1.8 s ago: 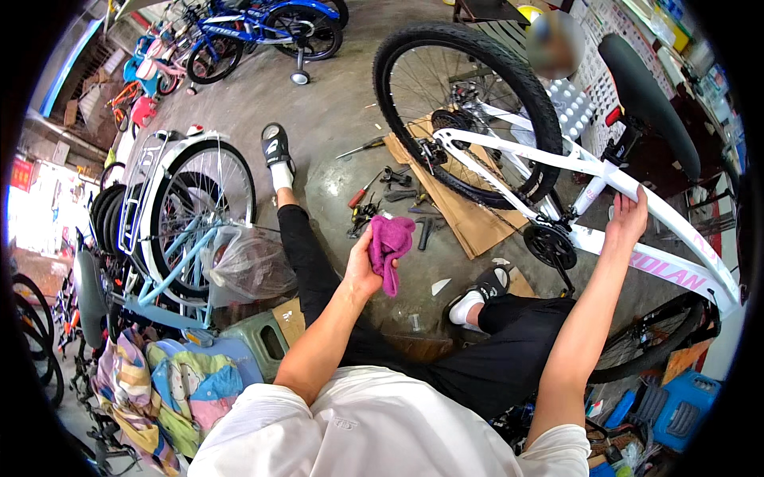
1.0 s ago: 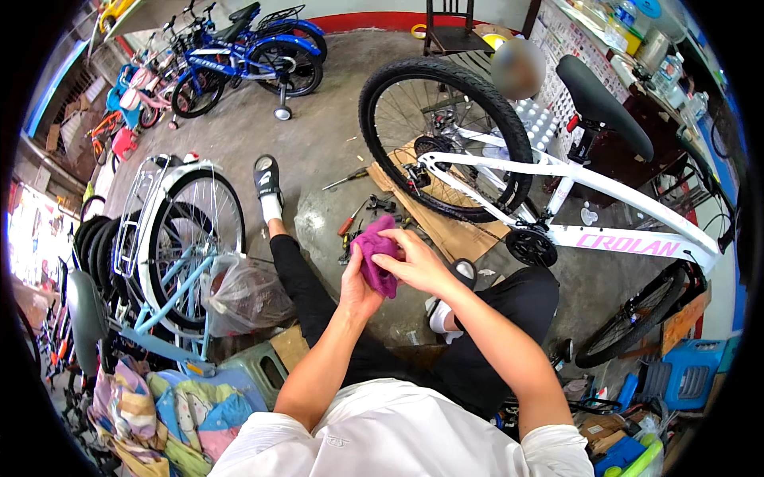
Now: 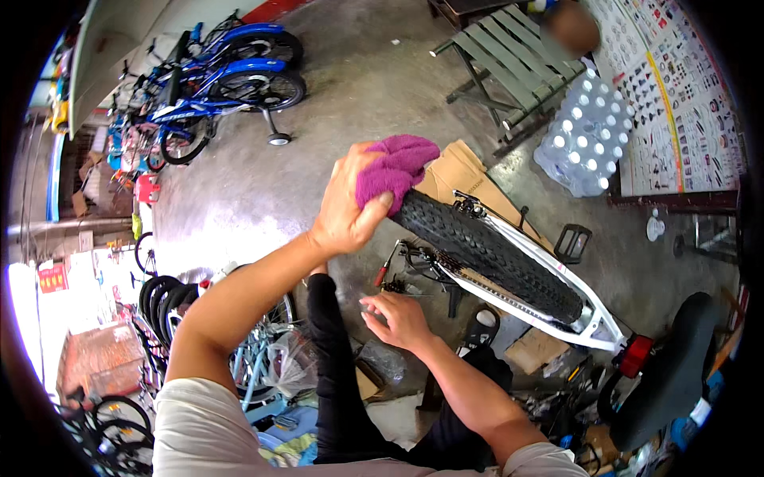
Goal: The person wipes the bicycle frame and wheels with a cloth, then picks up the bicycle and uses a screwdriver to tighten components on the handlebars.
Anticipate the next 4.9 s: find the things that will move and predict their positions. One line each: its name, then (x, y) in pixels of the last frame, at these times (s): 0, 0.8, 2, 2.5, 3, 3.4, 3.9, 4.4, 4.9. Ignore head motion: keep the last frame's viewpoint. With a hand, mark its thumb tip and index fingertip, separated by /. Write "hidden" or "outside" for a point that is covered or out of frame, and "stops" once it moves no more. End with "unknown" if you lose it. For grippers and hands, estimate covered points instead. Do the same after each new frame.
purple cloth: (394, 168) (422, 204) (419, 230) (417, 224) (413, 228) (434, 244) (441, 239) (421, 225) (398, 209)
white mountain bike with pink lettering: (591, 334) (610, 335) (603, 338) (584, 328) (587, 340) (603, 349) (600, 354) (595, 354) (593, 355)
left hand: (388, 197)/(409, 176) (407, 244)/(414, 195) (394, 269)/(411, 217) (398, 228)/(417, 219) (403, 227)/(416, 218) (436, 240)/(439, 233) (423, 235)/(426, 239) (420, 224)/(424, 228) (375, 198)/(395, 213)
right hand: (368, 314)/(368, 305) (502, 230)/(506, 242) (506, 234)/(503, 256) (537, 272)/(536, 291) (567, 288)/(553, 307) (569, 299)/(548, 327) (576, 305)/(554, 334) (578, 310)/(561, 336) (566, 303)/(546, 328)

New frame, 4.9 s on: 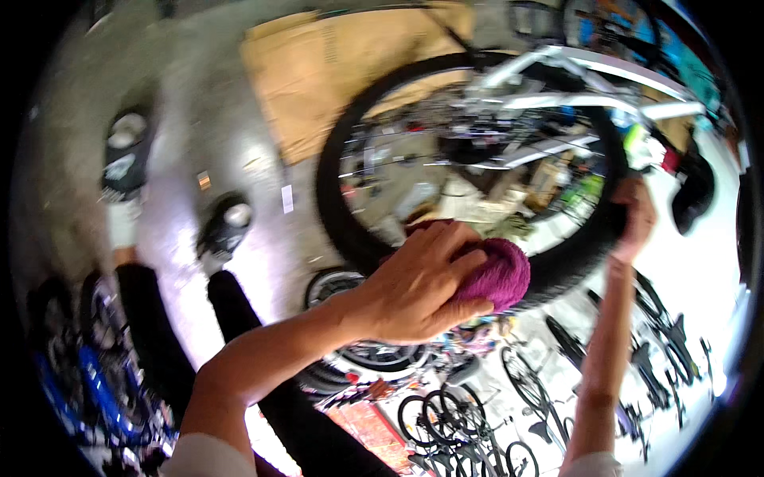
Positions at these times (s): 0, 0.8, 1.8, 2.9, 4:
purple cloth: (492, 273) hidden (514, 209) (444, 238) (373, 191)
white mountain bike with pink lettering: (579, 89) (593, 91) (597, 80) (622, 89) (604, 91)
left hand: (489, 309)/(478, 268) (593, 191)/(576, 179) (513, 276)/(489, 245) (450, 275)/(436, 253) (388, 193)/(368, 192)
right hand: (634, 196)/(618, 202) (653, 196)/(645, 178) (644, 188)/(621, 187) (619, 192)/(605, 207) (555, 148)/(563, 138)

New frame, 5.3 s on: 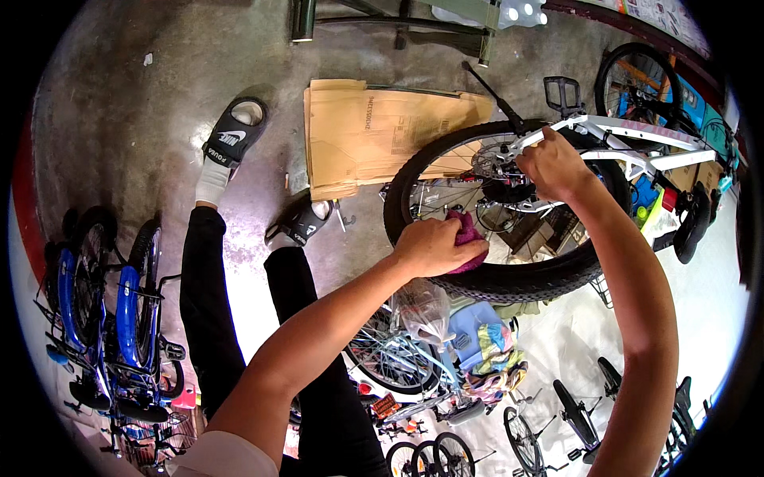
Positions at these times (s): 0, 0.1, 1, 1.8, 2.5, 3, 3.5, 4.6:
purple cloth: (466, 241) (472, 245) (468, 196) (487, 274) (418, 202) (412, 238) (423, 168) (401, 179)
left hand: (482, 247)/(448, 243) (488, 252)/(452, 248) (477, 193)/(464, 215) (510, 302)/(475, 285) (424, 213)/(406, 193) (423, 255)/(411, 235) (433, 149)/(419, 153) (412, 185)/(393, 186)
right hand: (540, 177)/(534, 171) (541, 179)/(533, 170) (547, 171)/(537, 166) (541, 176)/(534, 166) (617, 226)/(616, 215) (615, 229)/(611, 218) (607, 230)/(602, 226) (610, 221)/(600, 218)

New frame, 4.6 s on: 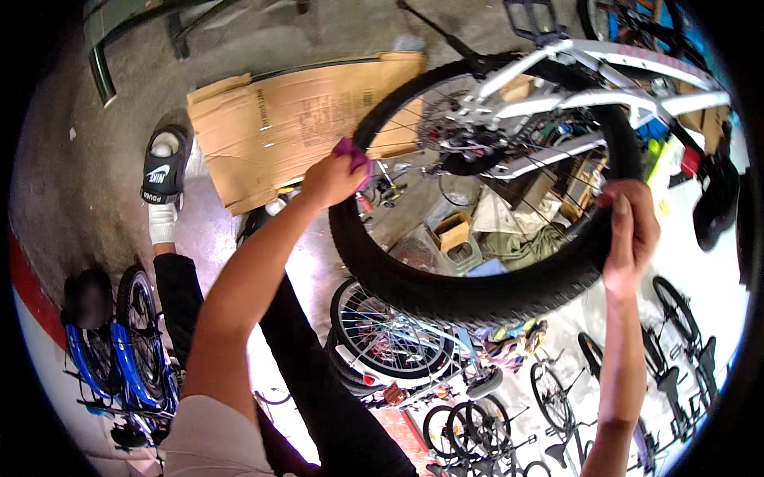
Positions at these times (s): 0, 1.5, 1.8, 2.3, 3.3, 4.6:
purple cloth: (353, 162) (380, 270) (365, 218) (283, 216) outside (444, 403)
white mountain bike with pink lettering: (585, 89) (587, 83) (588, 84) (596, 80) (607, 68) (607, 68)
left hand: (366, 168)/(349, 171) (388, 234)/(385, 244) (376, 214)/(339, 212) (257, 170)/(302, 171) outside/(528, 462) (160, 366)/(143, 361)
right hand: (622, 199)/(607, 194) (624, 185)/(625, 163) (616, 183)/(622, 164) (608, 182)/(618, 167) (554, 428)/(543, 396) (429, 405)/(446, 405)

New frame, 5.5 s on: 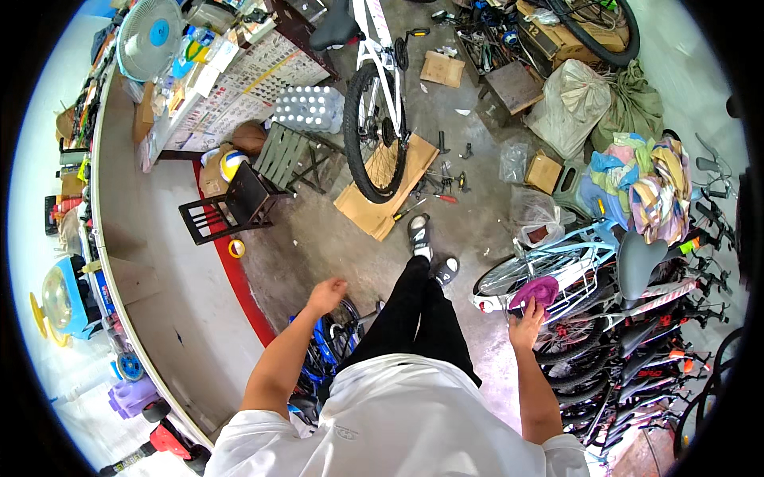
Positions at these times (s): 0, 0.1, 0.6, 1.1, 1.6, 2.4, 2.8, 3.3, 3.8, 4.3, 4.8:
purple cloth: (536, 293) (538, 294) (539, 309) stops
white mountain bike with pink lettering: (376, 50) (376, 50) (376, 50) (376, 50) (376, 50) (376, 50) (382, 27) (382, 32) (383, 54) (377, 153) (368, 213)
left hand: (345, 285)/(343, 284) (332, 293)/(330, 296) (373, 224)/(375, 229) (351, 198)/(351, 204) (342, 91)/(361, 96) (319, 73)/(342, 73) (321, 64)/(341, 68) (323, 33)/(342, 51) (276, 110)/(310, 115) (282, 296)/(307, 286) (315, 377)/(327, 359)
right hand: (513, 319)/(534, 297) (515, 321)/(535, 298) (537, 301)/(543, 296) (541, 188)/(541, 186) (419, 8)/(423, 13) outside outside outside outside outside (282, 61)/(283, 59)

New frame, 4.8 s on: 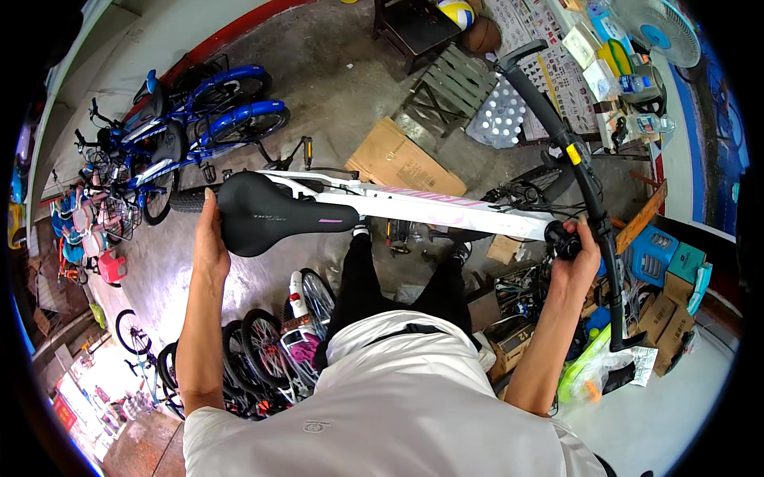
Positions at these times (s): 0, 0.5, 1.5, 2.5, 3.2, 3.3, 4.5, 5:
white mountain bike with pink lettering: (394, 205) (364, 207) (376, 190) (396, 172) (387, 178) (387, 183) (355, 215) (387, 212)
left hand: (209, 193)/(232, 191) (181, 207)/(204, 203) (214, 192)/(239, 194) (261, 165)/(262, 171) (338, 199)/(335, 172) (337, 203)/(335, 178) (294, 244)/(296, 232) (335, 240)/(332, 227)
right hand: (580, 220)/(581, 217) (555, 214)/(561, 207) (551, 186)/(549, 188) (539, 145)/(530, 149) (522, 178)/(526, 161) (521, 185)/(525, 167) (478, 231)/(480, 218) (517, 227)/(519, 216)

